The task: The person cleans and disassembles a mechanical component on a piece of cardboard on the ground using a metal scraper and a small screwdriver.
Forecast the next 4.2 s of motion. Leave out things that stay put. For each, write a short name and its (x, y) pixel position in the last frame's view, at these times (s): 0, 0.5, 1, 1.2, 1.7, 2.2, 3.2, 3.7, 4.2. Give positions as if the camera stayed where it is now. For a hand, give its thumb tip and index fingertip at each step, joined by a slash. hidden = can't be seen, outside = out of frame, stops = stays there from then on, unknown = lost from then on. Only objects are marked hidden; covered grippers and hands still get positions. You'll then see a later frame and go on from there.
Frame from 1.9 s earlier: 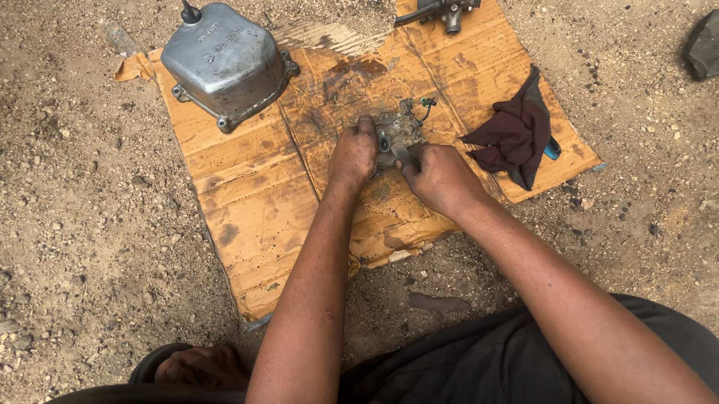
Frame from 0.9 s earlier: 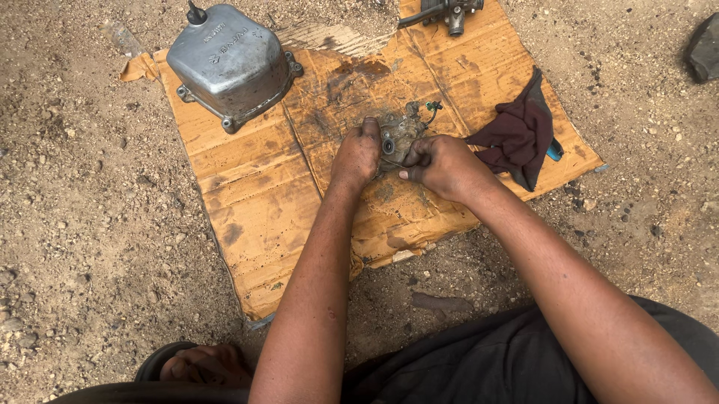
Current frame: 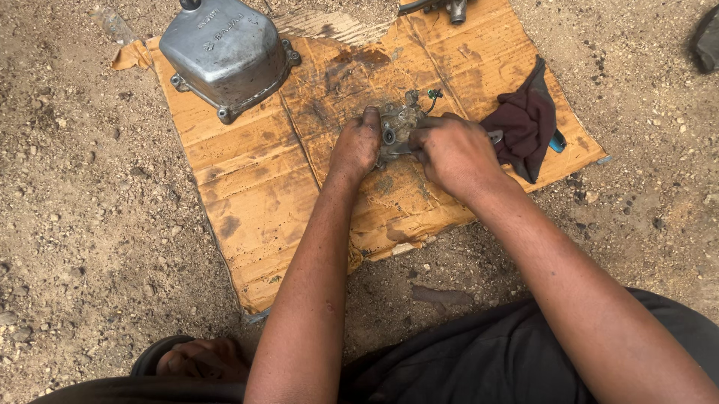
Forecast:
flat metal scraper blade: (445, 144) (443, 151) (444, 146) (442, 144) (446, 146) (447, 144) (445, 149) (427, 151) (449, 143)

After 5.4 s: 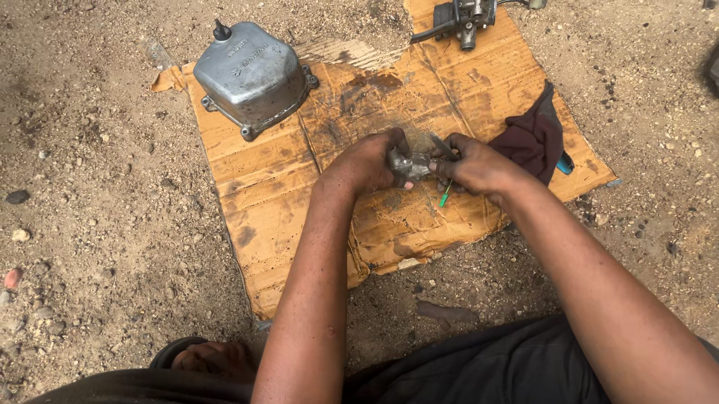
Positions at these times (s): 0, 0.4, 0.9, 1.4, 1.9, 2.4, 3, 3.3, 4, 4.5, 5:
flat metal scraper blade: (452, 155) (475, 164) (486, 146) (471, 158) (455, 170) (439, 182) (438, 183) (437, 183) (422, 182) (446, 177) (448, 172)
left hand: (413, 190)/(405, 152) (416, 178)/(402, 164) (409, 160)/(405, 146) (396, 206)/(401, 129) (406, 194)/(408, 140) (403, 190)/(391, 143) (401, 189)/(392, 144) (399, 188)/(390, 141) (397, 189)/(387, 141) (396, 188)/(389, 139) (397, 188)/(393, 140)
right hand: (433, 165)/(437, 155) (442, 147)/(440, 162) (461, 121)/(464, 125) (500, 114)/(509, 78) (471, 165)/(452, 141) (454, 192)/(435, 182) (427, 190)/(423, 189) (425, 192)/(430, 186) (418, 184)/(426, 186) (430, 179)/(433, 184) (430, 180)/(435, 178)

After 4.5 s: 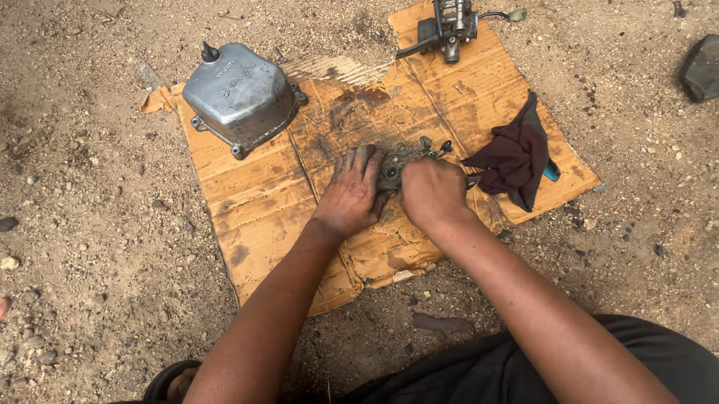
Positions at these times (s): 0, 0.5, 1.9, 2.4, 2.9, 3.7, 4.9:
flat metal scraper blade: (436, 183) (438, 178) (421, 188) (435, 172) (438, 173) stops
right hand: (421, 186)/(424, 191) (420, 187)/(425, 184) (421, 188)/(417, 183) (422, 182)/(414, 181) (417, 181)/(411, 177) (430, 176)/(429, 177) (406, 176)/(405, 171)

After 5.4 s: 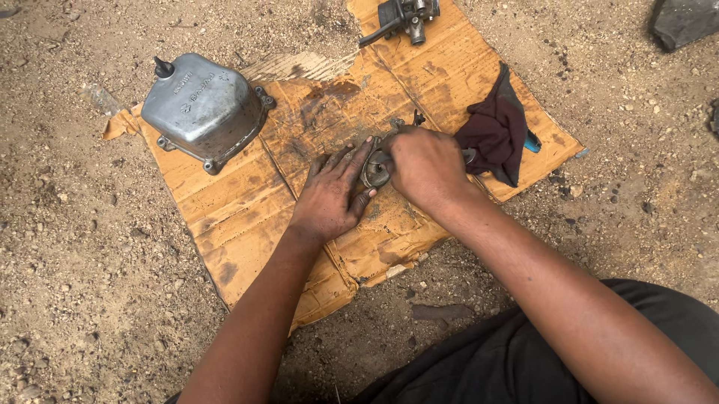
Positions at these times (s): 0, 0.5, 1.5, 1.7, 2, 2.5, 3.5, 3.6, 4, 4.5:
grimy metal engine part with wire: (382, 159) (374, 157) (371, 151) (368, 151) (367, 148) (370, 146) (367, 145) (369, 146) (375, 147) (377, 157)
flat metal scraper blade: (425, 156) (401, 160) (389, 160) (383, 152) (382, 158) (403, 193) (415, 167) (405, 167) (420, 180) (419, 181)
left hand: (374, 193)/(368, 137) (373, 192)/(356, 133) (377, 188)/(354, 130) (377, 185)/(351, 127) (375, 180)/(347, 126) (375, 187)/(351, 127) (376, 183)/(349, 125) (378, 185)/(352, 123) (379, 188)/(357, 125) (377, 197)/(371, 133)
right hand: (398, 168)/(404, 164) (402, 170)/(402, 161) (393, 165)/(401, 161) (395, 160)/(391, 157) (379, 167)/(377, 159) (382, 181)/(381, 181) (407, 168)/(409, 168) (399, 168)/(401, 169) (388, 183)/(394, 177) (399, 179)/(408, 177)

